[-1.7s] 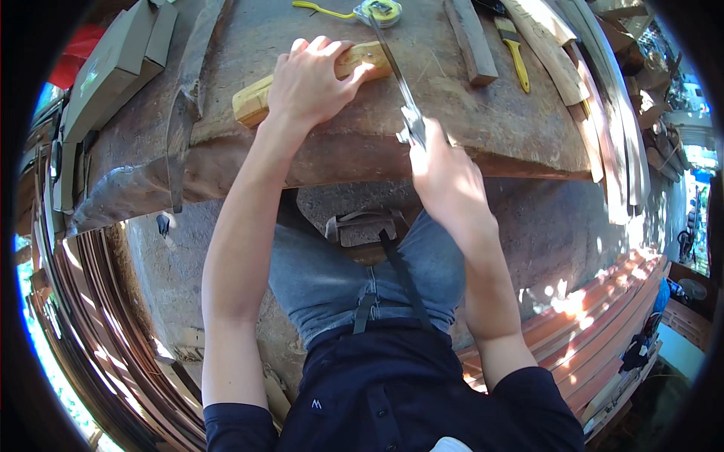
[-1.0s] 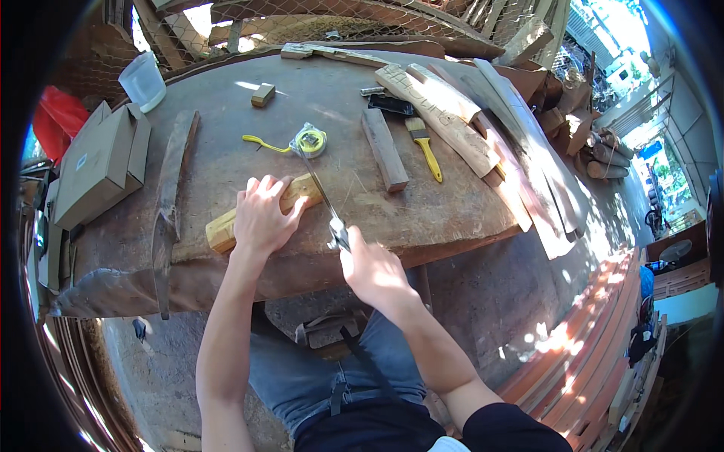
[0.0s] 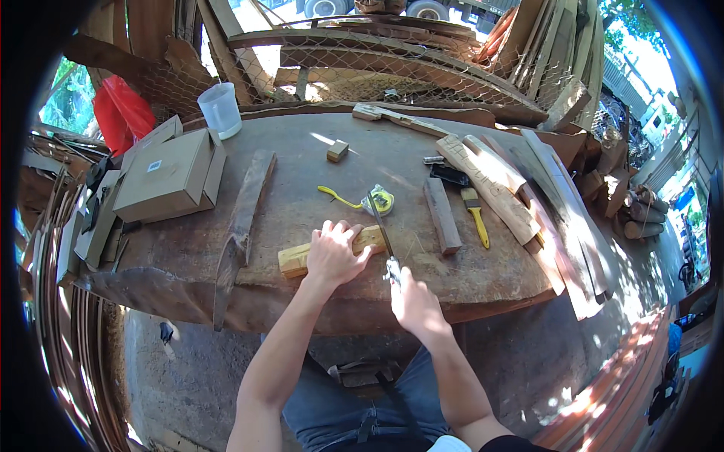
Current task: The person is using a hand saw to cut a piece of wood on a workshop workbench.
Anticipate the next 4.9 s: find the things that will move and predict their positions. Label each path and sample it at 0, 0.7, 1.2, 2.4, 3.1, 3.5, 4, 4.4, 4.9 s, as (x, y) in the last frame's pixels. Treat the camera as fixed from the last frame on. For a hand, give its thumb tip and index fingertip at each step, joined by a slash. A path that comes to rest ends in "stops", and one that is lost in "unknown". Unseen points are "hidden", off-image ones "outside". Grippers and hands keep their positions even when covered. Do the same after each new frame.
hand saw: (391, 259) (388, 261) (384, 247) (397, 284) (381, 249) (397, 278) (397, 282) (385, 277) (381, 267)
right hand: (395, 286)/(402, 280) (397, 292)/(404, 282) (390, 277)/(398, 272) (399, 303)/(406, 296) (385, 273)/(392, 269) (399, 303)/(406, 294) (401, 311)/(409, 303) (392, 306)/(400, 296) (389, 296)/(398, 286)

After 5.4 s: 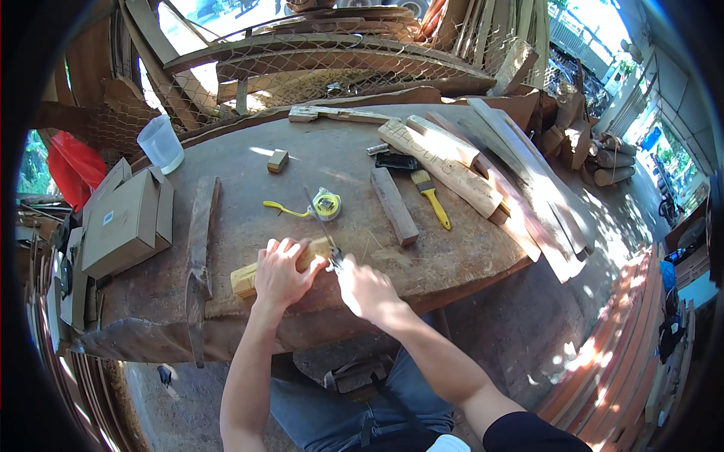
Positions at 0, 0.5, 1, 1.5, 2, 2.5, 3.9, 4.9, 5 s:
hand saw: (334, 251) (344, 255) (346, 257) (346, 255) (347, 257) (354, 276) (324, 266) (312, 256) (325, 265)
yellowish wood block: (283, 266) (288, 268) (291, 271) (292, 269) (291, 269) (289, 267) (273, 267) (266, 266) (275, 264)
left hand: (324, 264)/(308, 243) (333, 266)/(317, 245) (335, 268)/(319, 248) (332, 263)/(317, 246) (331, 261)/(317, 242) (324, 260)/(311, 241) (300, 258)/(290, 240) (301, 259)/(288, 241) (307, 258)/(293, 240)
right hand: (345, 275)/(351, 269) (350, 279)/(360, 273) (354, 283)/(362, 279) (356, 284)/(365, 280) (356, 286)/(366, 282) (362, 301)/(369, 293) (340, 297)/(345, 278) (325, 279)/(332, 270) (336, 287)/(342, 278)

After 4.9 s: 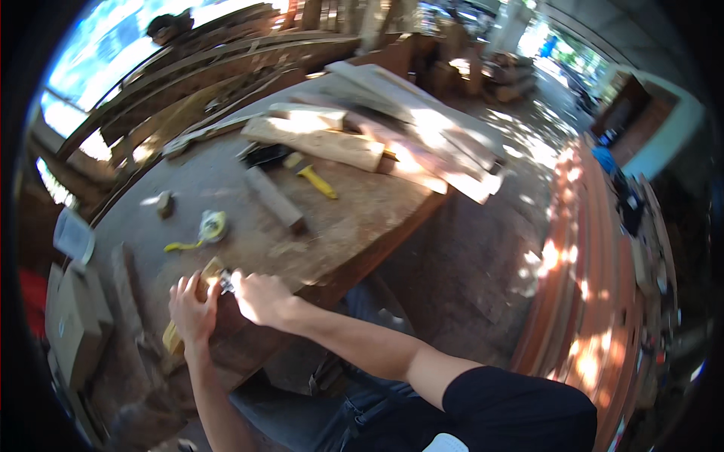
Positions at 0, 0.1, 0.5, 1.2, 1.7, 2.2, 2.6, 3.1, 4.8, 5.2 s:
hand saw: (225, 278) (239, 282) (239, 270) (242, 270) (246, 269) (247, 268) (272, 288) (275, 292) (239, 270) (263, 291)
yellowish wood block: (192, 305) (199, 300) (202, 303) (206, 305) (209, 305) (212, 305) (208, 303) (205, 301) (202, 304) (201, 309)
right hand: (245, 295)/(249, 284) (255, 298)/(259, 288) (261, 290)/(265, 283) (263, 293)/(268, 283) (265, 294)/(270, 283) (266, 292)/(272, 282) (292, 310)/(296, 296) (293, 314)/(299, 303) (265, 300)/(270, 290) (280, 312)/(280, 297)

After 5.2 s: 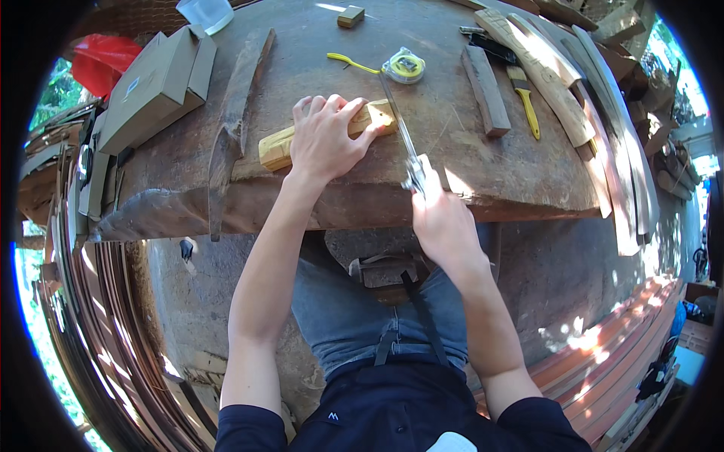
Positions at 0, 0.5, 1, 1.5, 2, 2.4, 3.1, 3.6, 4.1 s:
hand saw: (413, 160) (413, 172) (403, 130) (406, 129) (390, 129) (404, 162) (391, 125) (390, 129) (392, 134)
yellowish wood block: (327, 133) (323, 125) (329, 129) (331, 130) (312, 122) (301, 119) (307, 115) stops
left hand: (377, 125)/(361, 100) (370, 117)/(355, 94) (381, 127)/(364, 102) (381, 123)/(365, 99) (354, 111)/(340, 89) (346, 106)/(329, 85) (348, 100)/(332, 82) stops
right hand: (416, 194)/(425, 179) (415, 204)/(426, 188) (407, 168)/(418, 162) (415, 169)/(426, 161) (399, 169)/(408, 161) (405, 188)/(414, 183) (399, 157)/(408, 158) (396, 162)/(406, 157) (395, 162)/(404, 160)

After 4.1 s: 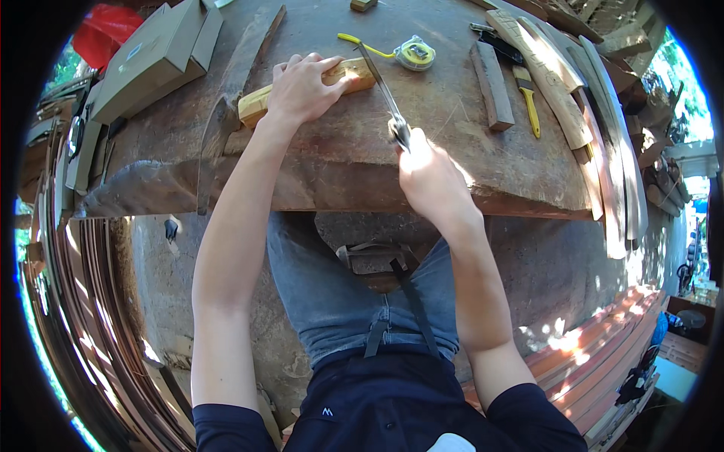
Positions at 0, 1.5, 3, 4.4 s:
hand saw: (397, 118) (387, 86) (386, 77) (400, 120)
left hand: (349, 79)/(336, 61) (367, 86)/(349, 65) (363, 79)/(348, 60) (357, 81)/(341, 64)
right hand: (399, 145)/(407, 145) (393, 116)/(398, 113) (391, 102)/(396, 105) (407, 148)/(410, 149)

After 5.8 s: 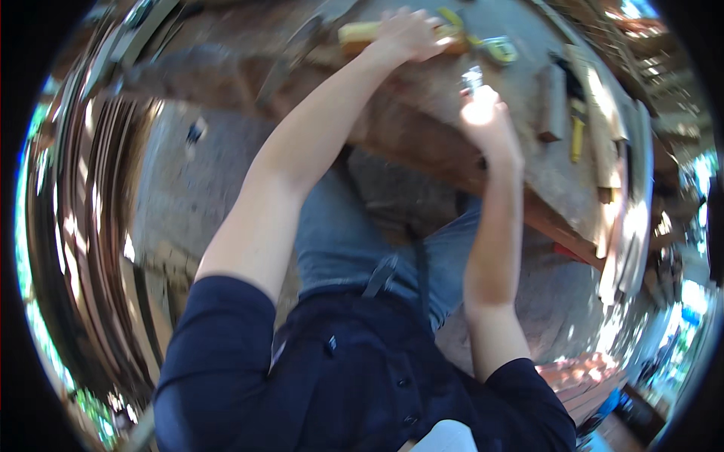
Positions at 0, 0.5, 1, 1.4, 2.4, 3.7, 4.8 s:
hand saw: (472, 75) (478, 53) (485, 55) (453, 84) (459, 74) (464, 66) (475, 70)
yellowish wood block: (403, 38) (401, 14) (413, 19) (390, 46) (396, 37) (406, 43) (411, 47)
left hand: (455, 43)/(442, 25) (446, 28)/(436, 12) (447, 25)/(435, 7) (429, 54)/(421, 35) (439, 47)/(433, 30) (448, 57)/(443, 35) (454, 60)/(446, 37)
right hand: (472, 97)/(475, 98) (465, 82)/(466, 87) (469, 85)/(465, 86) (450, 109)/(457, 106) (460, 101)/(464, 99) (463, 93)/(468, 94) (471, 96)/(474, 101)

